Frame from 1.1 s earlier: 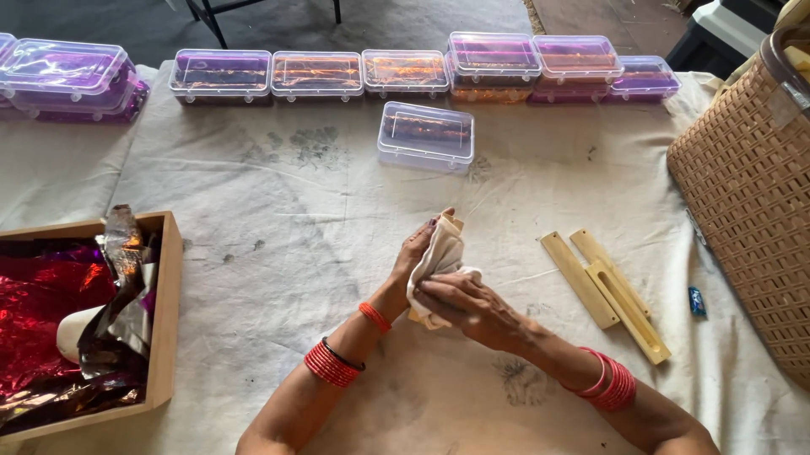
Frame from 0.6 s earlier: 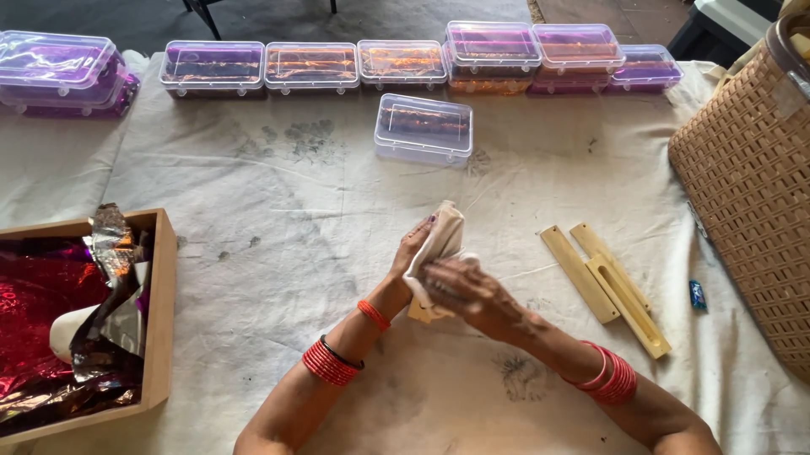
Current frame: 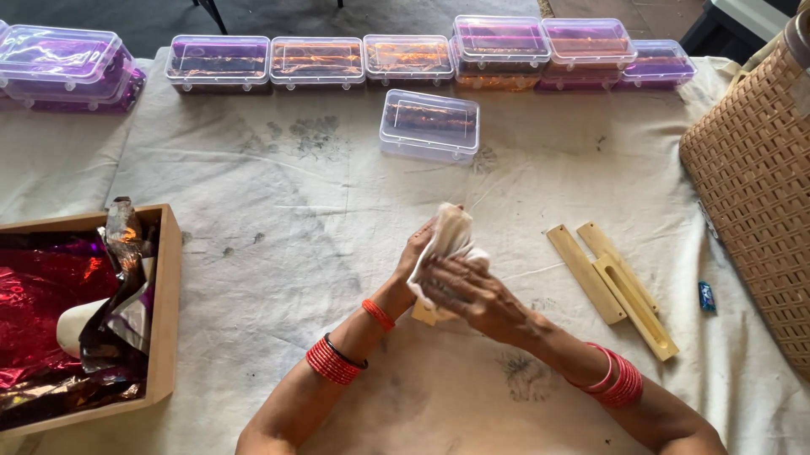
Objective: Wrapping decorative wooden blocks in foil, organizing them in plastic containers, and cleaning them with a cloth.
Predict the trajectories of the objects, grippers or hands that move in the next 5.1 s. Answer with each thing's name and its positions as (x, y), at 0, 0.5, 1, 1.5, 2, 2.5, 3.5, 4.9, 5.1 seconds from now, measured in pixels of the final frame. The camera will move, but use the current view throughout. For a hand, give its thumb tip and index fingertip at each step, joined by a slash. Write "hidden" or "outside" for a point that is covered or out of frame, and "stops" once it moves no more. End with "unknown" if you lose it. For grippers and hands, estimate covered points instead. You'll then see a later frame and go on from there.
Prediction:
white cloth: (445, 249) (453, 233) (455, 229) (456, 232) (452, 229) (490, 219) (455, 239) stops
left hand: (438, 223)/(457, 214) (442, 227)/(458, 224) (446, 229)/(461, 221) (440, 233)/(456, 228) (437, 227)/(458, 220) (463, 236)/(476, 232) (453, 235)/(466, 233) stops
right hand: (449, 289)/(428, 278) (485, 243)/(457, 225) (478, 245)/(456, 230) (461, 254)/(447, 243) (454, 270)/(440, 261) (499, 240)/(491, 218) (476, 265)/(457, 228) (479, 269)/(454, 230) (464, 270)/(447, 244)

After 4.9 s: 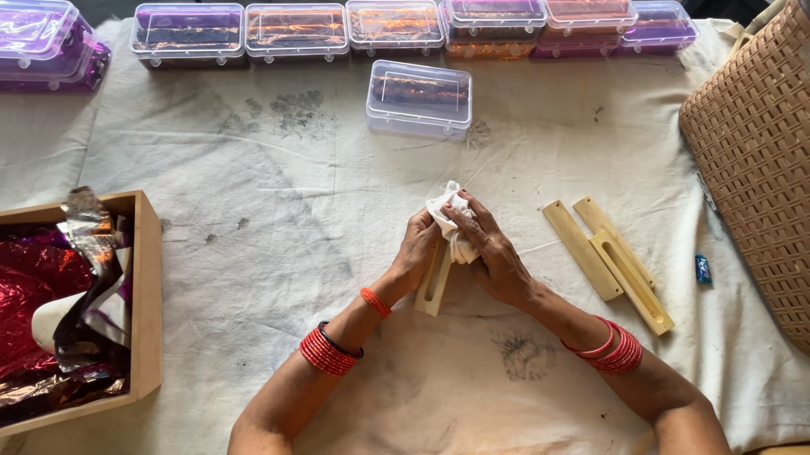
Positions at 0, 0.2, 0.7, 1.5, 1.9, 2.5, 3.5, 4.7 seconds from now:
slotted wooden block: (440, 260) (440, 260) (450, 263) (459, 244) (437, 272) (434, 224) (449, 212) (473, 230)
white cloth: (453, 220) (449, 219) (475, 211) (471, 193) (438, 224) (438, 229) (447, 222) (483, 209)
left hand: (446, 211)/(459, 213) (443, 212)/(455, 211) (461, 226)/(471, 227) (447, 212)/(469, 201) (407, 201)/(442, 187) (409, 200)/(461, 200) (436, 211)/(464, 212) (460, 227)/(482, 226)
right hand: (472, 249)/(446, 210) (457, 250)/(440, 224) (478, 227)/(479, 190) (479, 239)/(469, 200) (427, 305)/(427, 236) (443, 291)/(437, 238) (450, 262)/(453, 215) (476, 236)/(491, 192)

